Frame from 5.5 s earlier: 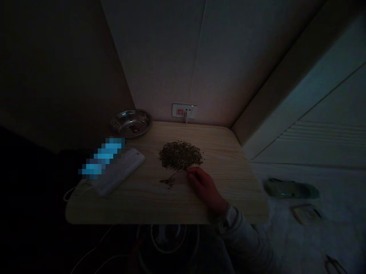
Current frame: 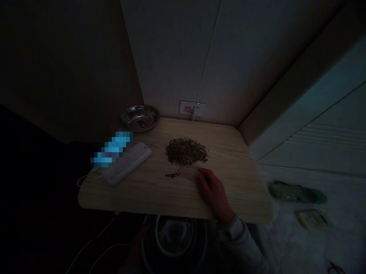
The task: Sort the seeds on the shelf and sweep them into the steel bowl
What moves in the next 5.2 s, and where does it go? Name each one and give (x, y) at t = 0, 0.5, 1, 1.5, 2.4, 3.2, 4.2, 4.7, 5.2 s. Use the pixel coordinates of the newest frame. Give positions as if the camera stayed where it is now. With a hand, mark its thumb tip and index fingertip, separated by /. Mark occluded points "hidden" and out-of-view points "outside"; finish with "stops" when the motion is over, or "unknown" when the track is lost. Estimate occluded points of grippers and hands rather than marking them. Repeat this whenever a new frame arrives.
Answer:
translucent plastic scraper: (189, 172) (186, 175) (185, 177) (186, 177) (169, 182) (155, 198) (189, 178) (189, 178) (187, 181)
steel bowl nested in a wider basin: (174, 241) (173, 241) (172, 240) (170, 240) (163, 236) (152, 234) (164, 237) (167, 236) (167, 236)
left hand: (143, 216)/(150, 210) (144, 215)/(150, 208) (142, 217)/(149, 211) (139, 219)/(146, 215) (133, 220)/(140, 215) (128, 225)/(131, 216) (138, 222)/(138, 217) (142, 219)/(143, 216) (143, 219)/(144, 215)
right hand: (201, 177)/(197, 171) (200, 179)/(196, 174) (199, 180)/(195, 175) (200, 180)/(196, 176) (182, 186)/(178, 179) (168, 196)/(162, 190) (202, 181)/(198, 176) (203, 181)/(199, 176) (201, 183)/(197, 178)

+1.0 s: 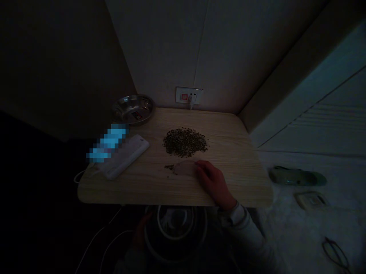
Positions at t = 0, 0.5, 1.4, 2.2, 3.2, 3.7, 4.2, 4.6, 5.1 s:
translucent plastic scraper: (185, 167) (186, 168) (168, 173) (154, 190) (188, 168) (188, 168) (186, 172) stops
steel bowl nested in a wider basin: (175, 227) (173, 227) (166, 224) (155, 222) (167, 224) (170, 223) stops
left hand: (144, 208)/(151, 202) (141, 210)/(148, 205) (136, 211)/(142, 206) (132, 216)/(134, 207) (141, 212)/(141, 208) (145, 210)/(145, 207) (146, 210)/(146, 206) (143, 210)/(145, 205) (146, 210)/(147, 208)
right hand: (199, 170)/(195, 165) (200, 170)/(195, 166) (182, 176)/(177, 170) (167, 187)/(161, 182) (202, 170)/(198, 166) (202, 171)/(198, 166) (201, 173)/(197, 168) stops

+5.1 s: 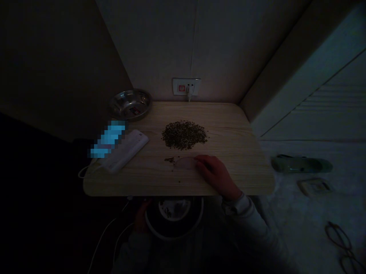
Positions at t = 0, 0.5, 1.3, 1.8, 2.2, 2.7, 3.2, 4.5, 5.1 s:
translucent plastic scraper: (185, 163) (183, 166) (180, 165) (174, 171) (168, 188) (184, 168) (190, 161) (170, 153) (168, 162)
right hand: (199, 165)/(194, 160) (198, 166)/(193, 161) (195, 166)/(190, 161) (188, 172)/(183, 167) (182, 186)/(176, 182) (196, 174)/(193, 169) (203, 168)/(201, 163) (185, 158)/(179, 154) (183, 165)/(177, 163)

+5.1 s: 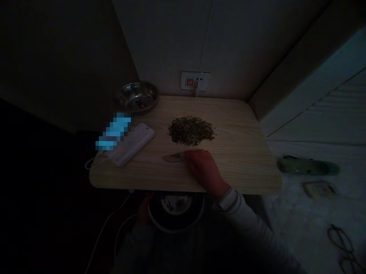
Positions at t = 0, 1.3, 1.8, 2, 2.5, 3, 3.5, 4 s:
translucent plastic scraper: (174, 157) (188, 172) (194, 166) (202, 159) (203, 167) (198, 168) (200, 167) (198, 174)
small cluster of seeds: (176, 156) (187, 169) stops
right hand: (189, 161)/(183, 159) (203, 167)/(196, 167) (209, 164)/(204, 163) (217, 166)/(214, 163) (217, 180)/(212, 174) (212, 179)/(209, 174) (213, 179)/(209, 174) (212, 181)/(208, 177)

